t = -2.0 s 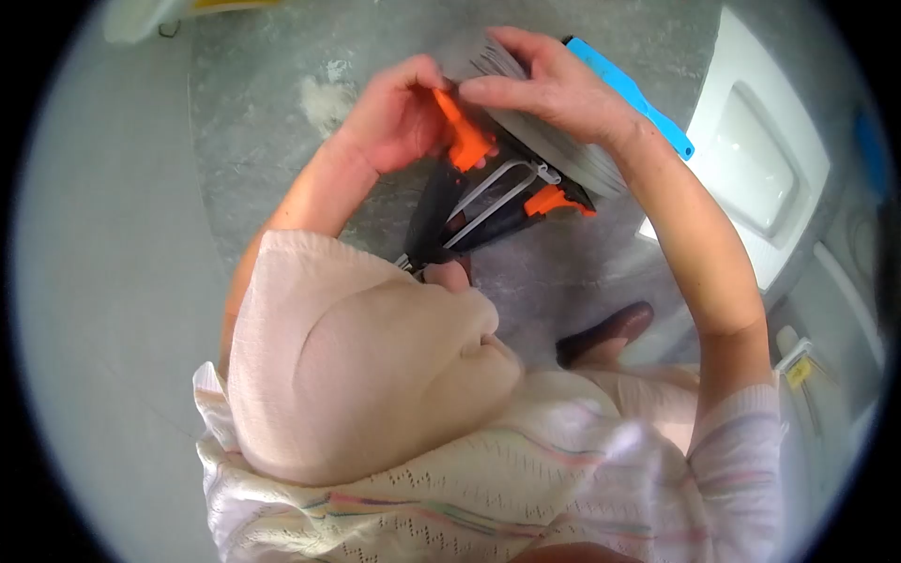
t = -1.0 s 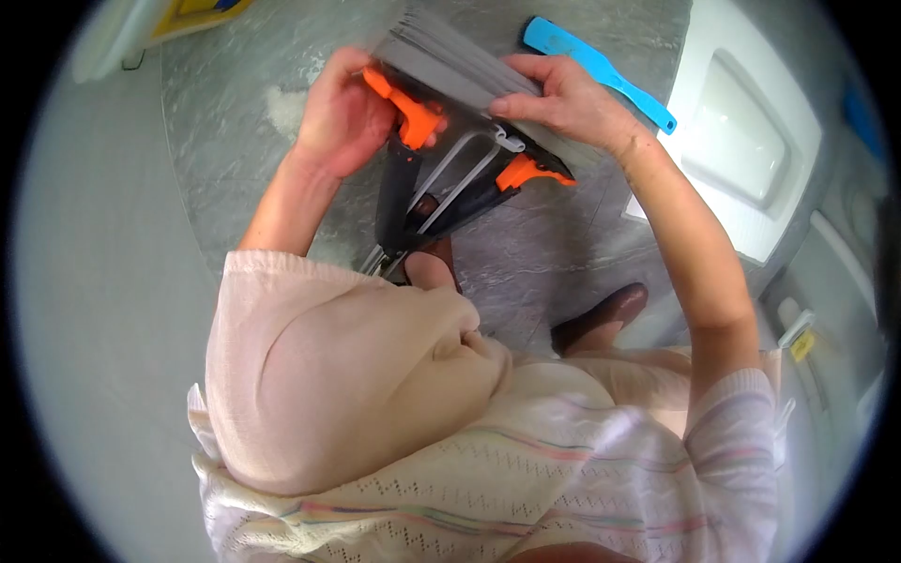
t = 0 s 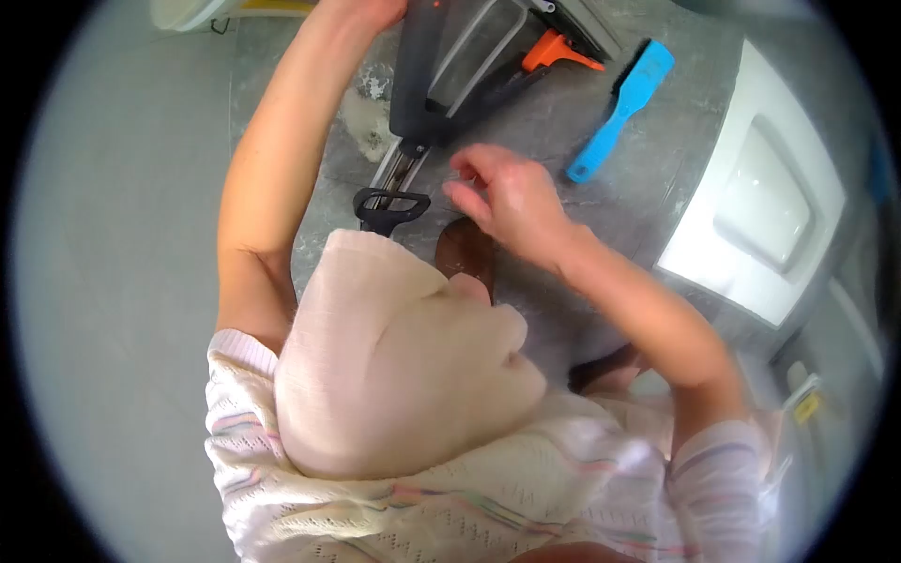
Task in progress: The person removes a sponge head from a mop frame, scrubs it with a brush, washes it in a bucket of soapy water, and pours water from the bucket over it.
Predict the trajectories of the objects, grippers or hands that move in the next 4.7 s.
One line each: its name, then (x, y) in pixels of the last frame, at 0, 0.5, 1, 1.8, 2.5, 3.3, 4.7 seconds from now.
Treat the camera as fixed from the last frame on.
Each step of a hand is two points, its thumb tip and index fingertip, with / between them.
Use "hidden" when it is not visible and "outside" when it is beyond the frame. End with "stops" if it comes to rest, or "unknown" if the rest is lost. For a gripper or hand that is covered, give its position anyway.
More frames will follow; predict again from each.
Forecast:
black and orange mop frame with metal handle: (458, 63) (456, 48) (504, 26) outside outside outside (415, 162)
gray sponge mop head: (584, 21) outside outside outside outside outside (459, 47)
left hand: outside outside (417, 250)/(403, 206) (406, 277)/(407, 268) (399, 257)/(400, 245) (408, 256)/(400, 250) (335, 88)/(331, 83)
right hand: (453, 190)/(464, 169) (451, 45)/(449, 51) (477, 45)/(479, 55) (321, 156)/(359, 137) (355, 256)/(402, 235) (371, 101)/(415, 111) (530, 155)/(534, 148)

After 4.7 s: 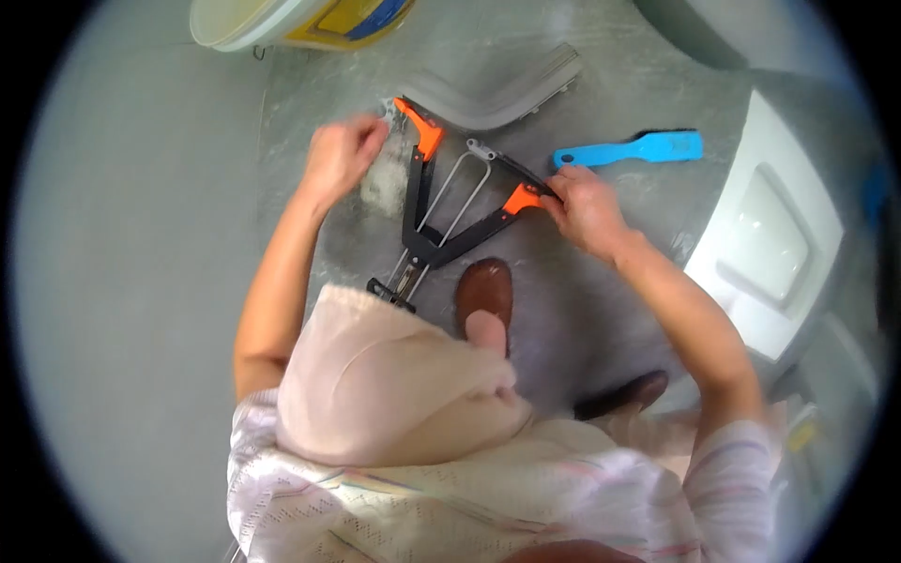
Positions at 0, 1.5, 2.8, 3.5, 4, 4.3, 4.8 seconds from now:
black and orange mop frame with metal handle: (453, 204) (462, 214) (459, 217) (476, 220) (477, 223) (476, 220) (478, 241)
gray sponge mop head: (493, 104) (485, 119) (481, 127) (485, 128) (507, 145) (503, 143) (503, 159)
left hand: (384, 135)/(377, 128) (441, 168)/(454, 149) (463, 181)/(440, 151) (469, 184)/(451, 156) (474, 188)/(454, 155) (470, 173)/(470, 153) (472, 222)/(465, 200)
right hand: (550, 202)/(553, 196) (513, 139)/(484, 101) (490, 150)/(481, 102) (451, 100)/(472, 89) (448, 121)/(468, 107) (453, 123)/(463, 110) (472, 172)/(471, 148)

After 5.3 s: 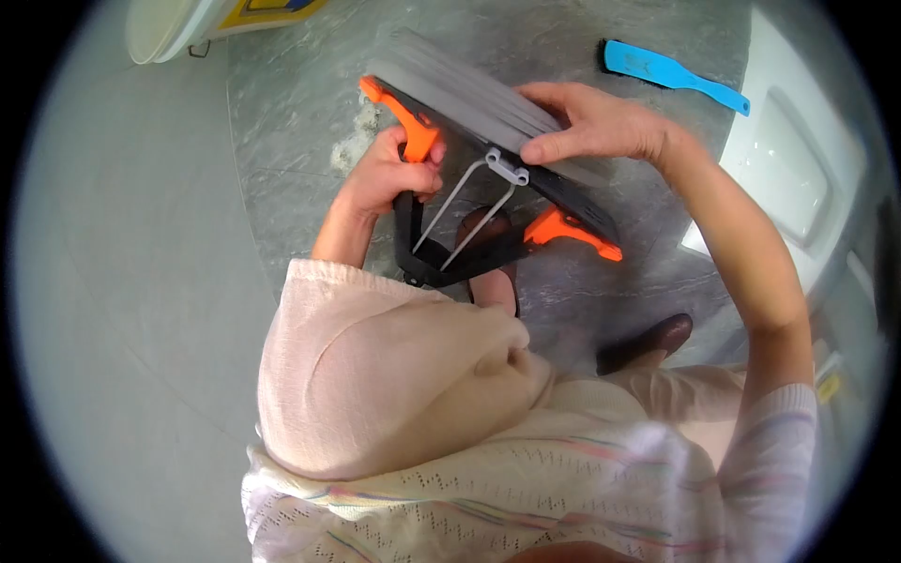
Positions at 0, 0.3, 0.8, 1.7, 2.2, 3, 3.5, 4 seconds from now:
black and orange mop frame with metal handle: (465, 218) (466, 223) (474, 234) (464, 221) (461, 216) (483, 217) stops
gray sponge mop head: (493, 110) (509, 121) (520, 123) (559, 117) (557, 106) (549, 120) (547, 123) (520, 105)
left hand: (439, 182)/(439, 155) (447, 179)/(443, 157) (455, 194)/(454, 168) (442, 169)/(446, 152) (439, 166)/(443, 152) (457, 172)/(459, 151) stops
right hand: (521, 158)/(500, 110) (497, 116)/(522, 127) (491, 108)/(526, 111) (603, 146)/(574, 103) (569, 95)/(554, 65) (487, 109)/(476, 54) (486, 111)/(476, 54) (503, 99)/(474, 55)

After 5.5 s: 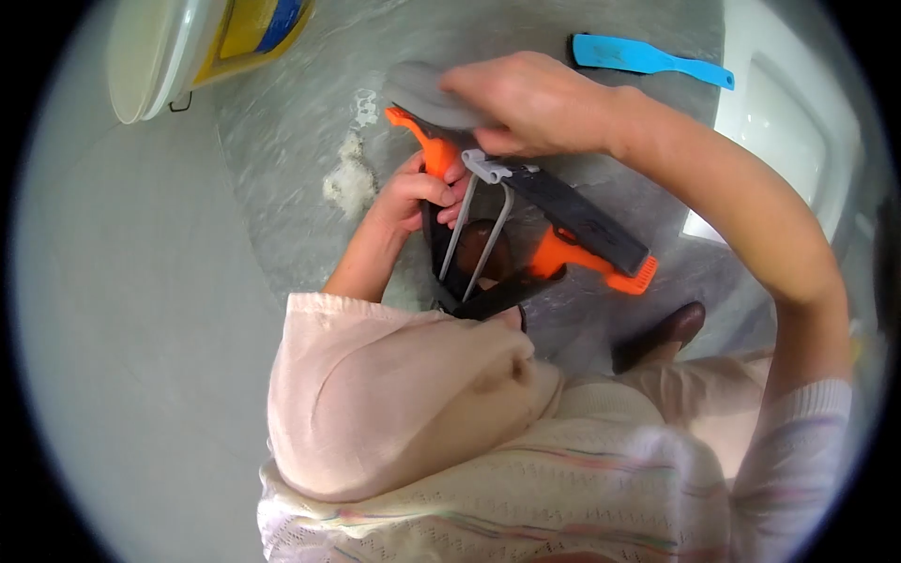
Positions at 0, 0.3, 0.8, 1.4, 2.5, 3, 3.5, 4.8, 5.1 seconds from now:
black and orange mop frame with metal handle: (479, 236) (476, 234) (481, 241) (483, 242) (471, 206) (454, 224) (463, 230) (458, 225) (452, 215)
gray sponge mop head: (450, 99) (442, 100) (441, 100) (448, 97) (484, 105) (487, 116) (479, 122) (472, 111) (471, 104)
left hand: (446, 200)/(447, 178) (448, 199)/(447, 177) (451, 207)/(450, 180) (453, 207)/(446, 185) (460, 166)/(454, 140) (446, 143)/(449, 115) (473, 160)/(452, 125) (432, 142)/(433, 142) (414, 118)/(418, 138)
right hand: (493, 129)/(457, 90) (487, 129)/(450, 87) (488, 127)/(447, 86) (498, 122)/(457, 83) (408, 62)/(409, 14) (403, 79)/(420, 61) (417, 104)/(406, 58) (452, 137)/(433, 74) (493, 141)/(490, 105)

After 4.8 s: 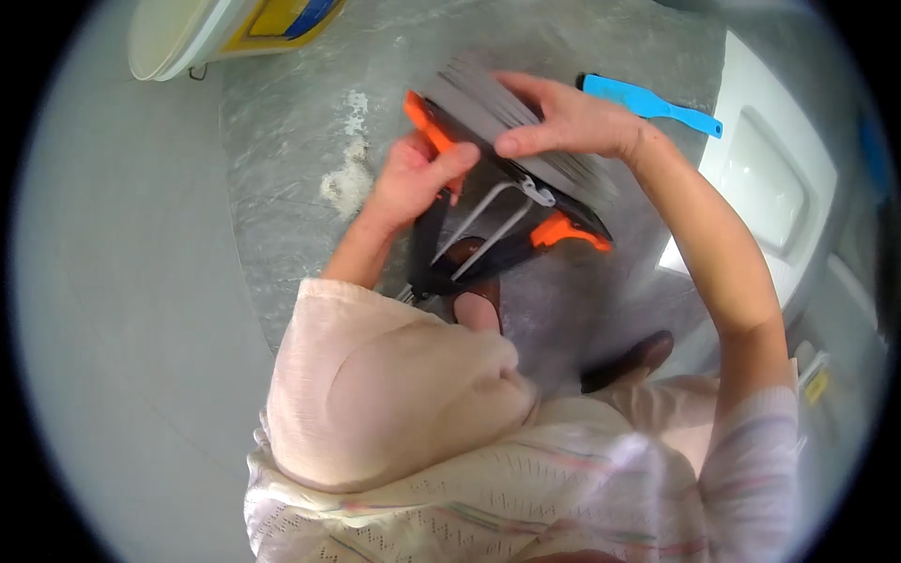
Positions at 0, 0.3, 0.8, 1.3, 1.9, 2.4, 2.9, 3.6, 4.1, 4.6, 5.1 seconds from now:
black and orange mop frame with metal handle: (481, 232) (474, 224) (475, 210) (477, 211) (481, 223) (481, 226) (485, 223) (489, 219) (487, 221) (499, 221) (500, 222)
gray sponge mop head: (514, 129) (507, 124) (535, 140) (515, 129) (528, 123) (496, 111) (482, 107) (487, 101) (482, 102) (471, 97) (473, 102)
left hand: (472, 151)/(469, 153) (454, 127)/(452, 147) (455, 124)/(453, 146) (451, 122)/(451, 144) (443, 112)/(448, 161) (441, 116)/(451, 161) (441, 113)/(476, 145) (446, 111)/(459, 165) (444, 112)/(463, 160) (444, 118)/(472, 160) (444, 123)/(478, 157)
right hand: (498, 148)/(480, 90) (525, 161)/(522, 129) (514, 121)/(522, 139) (512, 123)/(510, 131) (522, 125)/(527, 113) (518, 130)/(511, 108) (521, 141)/(519, 108) (520, 130)/(513, 97) (504, 134)/(502, 94) (504, 130)/(501, 103) (506, 131)/(492, 98)

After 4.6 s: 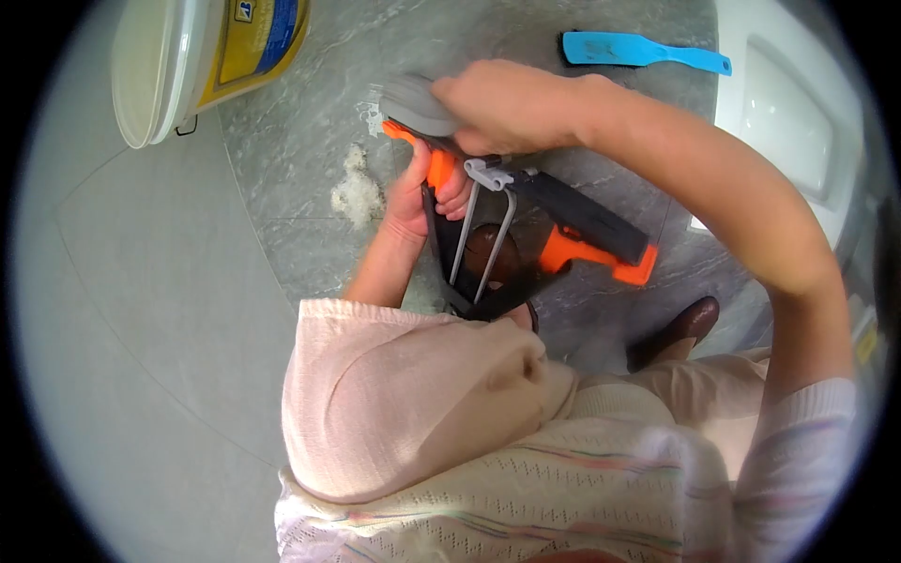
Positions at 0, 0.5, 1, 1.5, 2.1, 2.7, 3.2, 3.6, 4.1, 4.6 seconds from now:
black and orange mop frame with metal handle: (486, 239) (486, 241) (447, 221) (405, 210) (340, 206) stops
gray sponge mop head: (429, 107) (433, 112) (501, 104) (583, 96) (510, 100) (512, 84) (525, 77) (499, 76) stops
blue scrub brush: (646, 52) (646, 52) (646, 52) (646, 52) (646, 52) (653, 76) (650, 83) (811, 97) hidden outside
left hand: (408, 135)/(447, 174) (409, 141)/(453, 171) (357, 143)/(395, 175) (328, 159)/(356, 172) (510, 69)/(496, 54) (488, 24)/(526, 36) (523, 27)/(535, 39) unknown
right hand: (469, 140)/(462, 108) (472, 141)/(450, 105) (534, 133)/(521, 100) (580, 62)/(560, 63) (543, 72)/(541, 31) (639, 73)/(647, 41) (632, 71)/(639, 41) (843, 107)/(805, 45) unknown

